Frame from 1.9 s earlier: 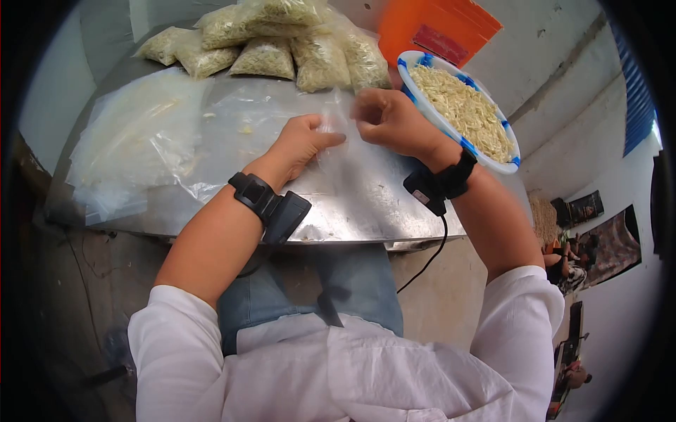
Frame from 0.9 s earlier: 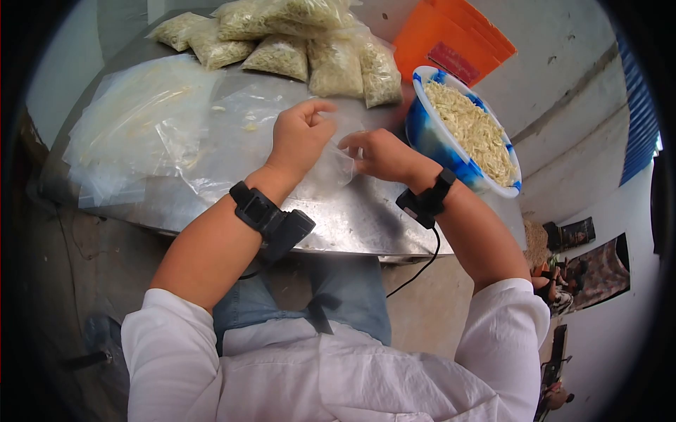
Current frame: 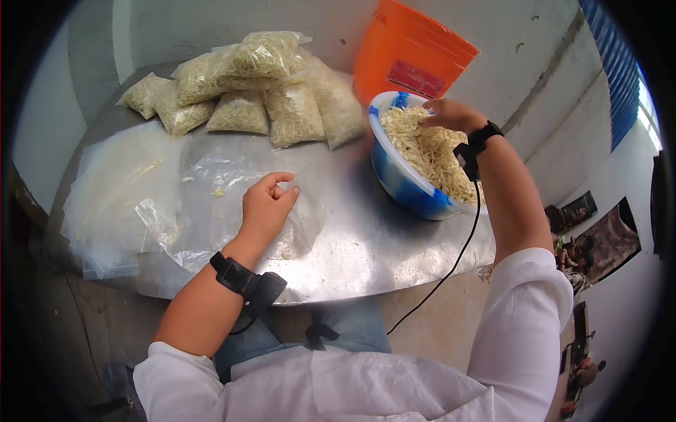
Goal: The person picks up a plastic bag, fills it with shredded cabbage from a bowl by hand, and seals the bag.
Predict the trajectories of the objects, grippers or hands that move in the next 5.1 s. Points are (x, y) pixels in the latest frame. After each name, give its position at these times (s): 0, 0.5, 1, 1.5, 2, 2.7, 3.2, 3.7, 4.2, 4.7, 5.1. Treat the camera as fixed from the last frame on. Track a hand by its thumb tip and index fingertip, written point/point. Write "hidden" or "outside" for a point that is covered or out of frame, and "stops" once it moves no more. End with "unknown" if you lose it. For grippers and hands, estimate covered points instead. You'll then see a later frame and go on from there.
handful of shredded cabbage: hidden hidden hidden hidden hidden hidden hidden (452, 150) (469, 128) stops
left hand: (295, 192)/(291, 183) (298, 194)/(294, 185) (294, 190)/(290, 179) (297, 189)/(289, 178) (301, 194)/(294, 187) (304, 196)/(305, 204) (304, 197)/(306, 205) (304, 204)/(305, 208) (303, 198)/(301, 201) (289, 200)/(306, 189) (315, 221)/(310, 200)
right hand: (421, 124)/(426, 106) (393, 141)/(384, 124) (443, 167)/(434, 149) (428, 181)/(404, 154) (444, 184)/(431, 154) (462, 153)/(458, 130) (445, 183)/(429, 145) (457, 160)/(452, 136) (473, 138)/(469, 118) stops

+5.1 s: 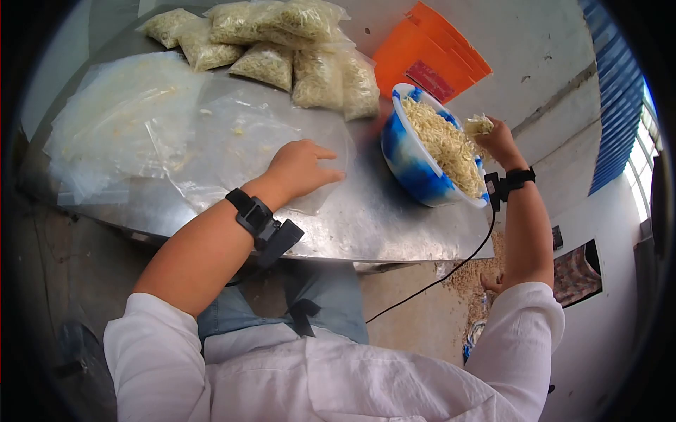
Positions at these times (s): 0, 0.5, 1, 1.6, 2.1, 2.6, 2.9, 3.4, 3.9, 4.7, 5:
clear plastic bag: (323, 165) (325, 180) (322, 182) (309, 192) (300, 193) (299, 191) (303, 193) (310, 173) (307, 163) (304, 162) (323, 157)
handful of shredded cabbage: (478, 128) (486, 126) (384, 142) (346, 153) (325, 159) (311, 170) (314, 167) (318, 162) (306, 170) (286, 185) (318, 171)
left hand: (336, 177)/(331, 157) (331, 197)/(320, 165) (340, 192)/(326, 171) (324, 183)/(322, 169) (308, 170)/(303, 162) (305, 154)/(304, 154) (323, 161)/(321, 154) (310, 196)/(306, 191) (332, 191)/(327, 184) (313, 150)/(317, 143) (335, 146)/(337, 141)
right hand: (478, 138)/(476, 123) (483, 133)/(481, 121) (383, 144)/(380, 122) (340, 151)/(340, 139) (318, 171)/(324, 155) (311, 176)/(310, 169) (310, 172)/(310, 169) (305, 172)/(301, 160) (314, 155)/(306, 148) (322, 145)/(315, 129) (329, 136)/(322, 120)

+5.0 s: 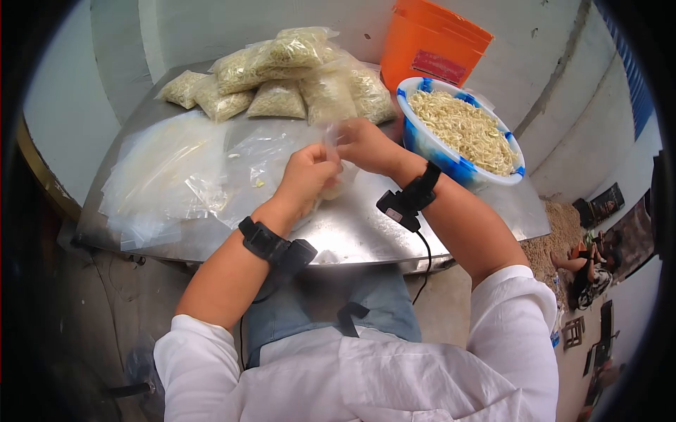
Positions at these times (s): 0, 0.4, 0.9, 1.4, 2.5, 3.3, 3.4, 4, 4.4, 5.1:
clear plastic bag: (331, 174) (328, 179) (319, 176) (316, 171) (323, 177) stops
handful of shredded cabbage: (328, 188) (324, 191) (316, 186) (310, 182) (317, 187) stops
left hand: (337, 162)/(339, 158) (324, 161)/(318, 130) (316, 149)/(317, 136) (310, 148)/(313, 149) stops
right hand: (331, 155)/(323, 142) (381, 136)/(372, 129) (437, 103)/(435, 91) (411, 104)/(412, 100) (463, 134)/(450, 118) (478, 138)/(468, 122) (469, 139)/(462, 120) (461, 124)/(459, 123) (465, 153)/(465, 124) (477, 147)/(469, 125)

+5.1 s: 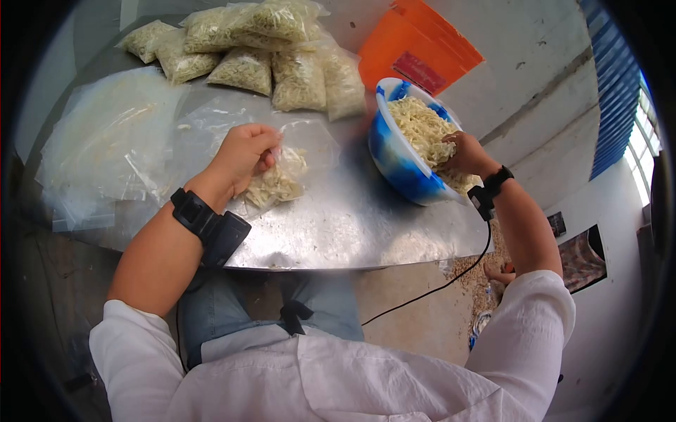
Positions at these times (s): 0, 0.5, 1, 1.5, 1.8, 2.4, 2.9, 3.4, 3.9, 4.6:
clear plastic bag: (285, 169) (287, 169) (297, 164) (295, 128) (312, 143) (321, 152) (311, 168) (301, 176) (310, 190) (284, 176)
handful of shredded cabbage: (441, 153) (467, 131) (477, 120) (480, 122) (482, 107) (407, 133) (352, 143) (327, 157) (321, 193) (316, 168)
left hand: (281, 136)/(280, 139) (296, 134)/(295, 131) (317, 111)/(311, 113) (307, 58)/(302, 64) (325, 87)/(319, 93) (337, 119)/(334, 124) (327, 123)/(327, 133) (312, 126)/(307, 130) (343, 140)/(338, 141) (299, 199)/(288, 199)
right hand: (446, 162)/(442, 140) (467, 139)/(465, 123) (474, 127)/(471, 112) (476, 129)/(475, 114) (478, 117)/(476, 99) (403, 143)/(395, 115) (341, 160)/(334, 133) (324, 167)/(319, 153) (302, 178)/(293, 161) (305, 173)/(300, 160)

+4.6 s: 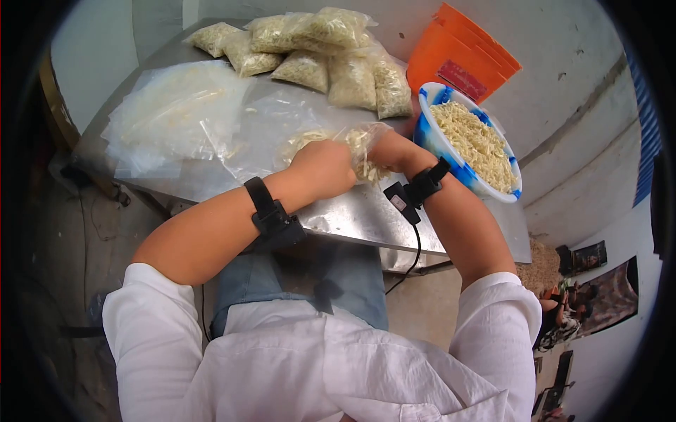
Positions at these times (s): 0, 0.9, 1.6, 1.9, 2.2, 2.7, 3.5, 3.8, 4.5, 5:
clear plastic bag: (333, 151) (324, 109) (322, 111) (328, 116) (330, 117) (329, 118) (327, 116) (327, 117) (352, 111) (382, 153)
left hand: (343, 170)/(335, 171) (340, 95)/(337, 115) (314, 100)/(312, 119) (314, 100)/(312, 117) (315, 102)/(313, 118) (318, 102)/(315, 120) (318, 103)/(315, 123) (319, 103)/(316, 124) (358, 80)/(352, 92) (395, 135)/(383, 147)
right hand: (352, 156)/(349, 146) (344, 97)/(334, 85) (339, 90)/(332, 85) (375, 117)/(376, 116) (378, 166)/(377, 165) (365, 193)/(363, 187) (360, 74)/(352, 66) (351, 93)/(339, 87) (491, 122)/(485, 114) (496, 153)/(496, 136)

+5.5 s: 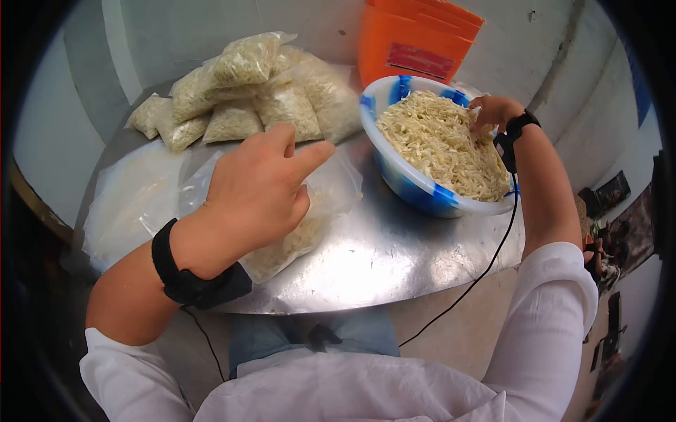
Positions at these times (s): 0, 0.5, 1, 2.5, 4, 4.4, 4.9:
clear plastic bag: (301, 216) (290, 204) (279, 215) (287, 228) (280, 232) stops
left hand: (299, 183)/(317, 156) (266, 153)/(282, 134) (271, 153)/(290, 132) (275, 185)/(284, 158) (263, 190)/(269, 166) stops
right hand: (474, 129)/(471, 103) (456, 120)/(432, 96) (440, 130)/(411, 117) (368, 222)/(349, 204) (379, 236)/(368, 234) (372, 229)/(364, 225) (361, 247)/(353, 241)

